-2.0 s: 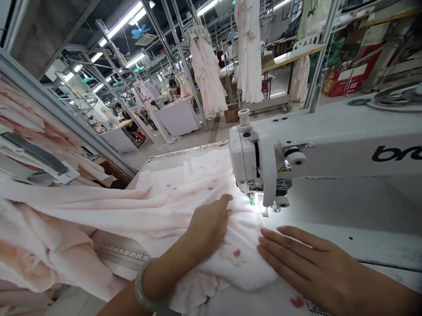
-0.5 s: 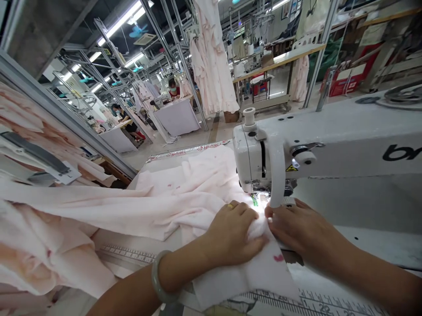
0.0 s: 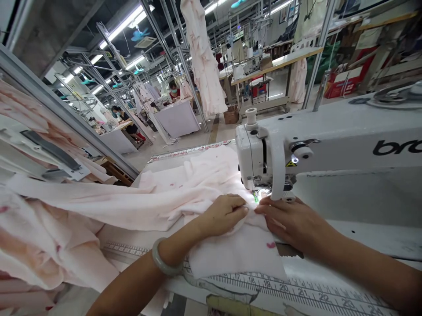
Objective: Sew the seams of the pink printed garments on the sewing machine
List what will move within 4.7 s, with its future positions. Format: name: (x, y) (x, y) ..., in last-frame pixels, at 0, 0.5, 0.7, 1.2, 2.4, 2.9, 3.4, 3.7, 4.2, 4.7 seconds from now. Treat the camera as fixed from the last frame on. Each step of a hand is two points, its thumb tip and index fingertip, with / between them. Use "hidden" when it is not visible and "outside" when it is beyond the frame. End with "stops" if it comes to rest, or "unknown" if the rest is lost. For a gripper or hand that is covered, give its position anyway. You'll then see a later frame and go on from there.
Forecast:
left hand: (247, 208)/(233, 214) (260, 210)/(249, 211) (250, 218)/(249, 221) (264, 222)/(257, 226) (252, 212)/(256, 210) (249, 210)/(252, 210) (253, 242)/(257, 238) (253, 232)/(252, 230) (254, 225)/(253, 226) (254, 219)/(254, 220)
right hand: (269, 211)/(258, 215) (272, 231)/(264, 226) (281, 229)/(269, 236) (282, 234)/(278, 245) (274, 224)/(261, 213) (279, 253)/(257, 239) (283, 269)/(268, 277) (280, 261)/(261, 260) (274, 243)/(270, 243) (272, 234)/(273, 239)

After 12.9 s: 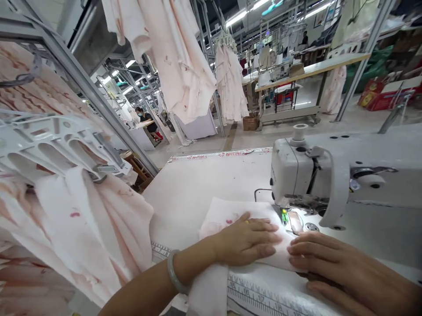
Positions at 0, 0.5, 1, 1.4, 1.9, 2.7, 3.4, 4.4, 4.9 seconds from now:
pink ruffled fabric panel: (228, 246) (228, 232) (227, 233) (227, 232) (227, 230) (229, 226) (229, 226) (225, 220) (217, 248)
left hand: (277, 253)/(285, 244) (283, 227)/(282, 226) (275, 229)/(272, 227) (283, 239)/(286, 243) (275, 237)/(285, 236) (275, 235)/(285, 241) (272, 234)/(293, 239) (261, 216)/(282, 219) (241, 192)/(253, 192)
right hand: (305, 281)/(286, 262) (314, 283)/(295, 267) (313, 262)/(294, 246) (319, 284)/(296, 270) (306, 250)/(294, 242) (313, 248)/(294, 241) (312, 254)/(289, 240) (303, 248)/(289, 229) (304, 243)/(289, 225)

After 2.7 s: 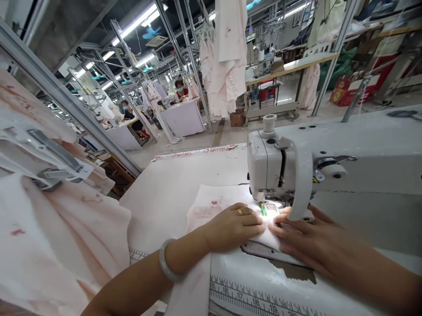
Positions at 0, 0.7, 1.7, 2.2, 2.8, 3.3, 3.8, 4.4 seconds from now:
pink ruffled fabric panel: (210, 224) (209, 224) (207, 218) (200, 247) (218, 259) (219, 253) (217, 248) (219, 240)
left hand: (254, 228)/(263, 233) (251, 228)/(270, 231) (241, 210)/(261, 212) (223, 188)/(235, 186) (258, 229)/(249, 225) (255, 231)/(261, 231) (253, 231)/(266, 227) (251, 226)/(262, 224)
right hand: (286, 239)/(270, 233) (285, 245)/(264, 233) (279, 239)/(267, 221) (280, 233)/(268, 216) (277, 256)/(259, 241) (278, 256)/(271, 253) unknown

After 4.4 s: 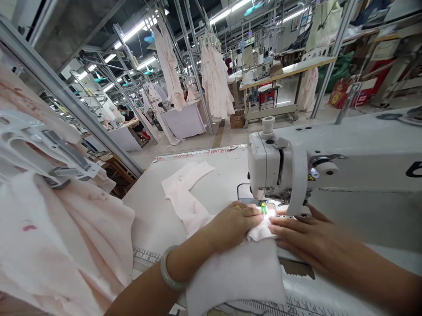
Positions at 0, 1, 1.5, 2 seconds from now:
pink ruffled fabric panel: (221, 239) (220, 228) (219, 219) (217, 217)
left hand: (252, 225)/(263, 224) (257, 228)/(266, 225) (248, 214)/(261, 214) (197, 188)/(197, 185)
right hand: (283, 238)/(269, 235) (283, 238)/(267, 226) (283, 233)/(272, 222) (282, 235)/(272, 227)

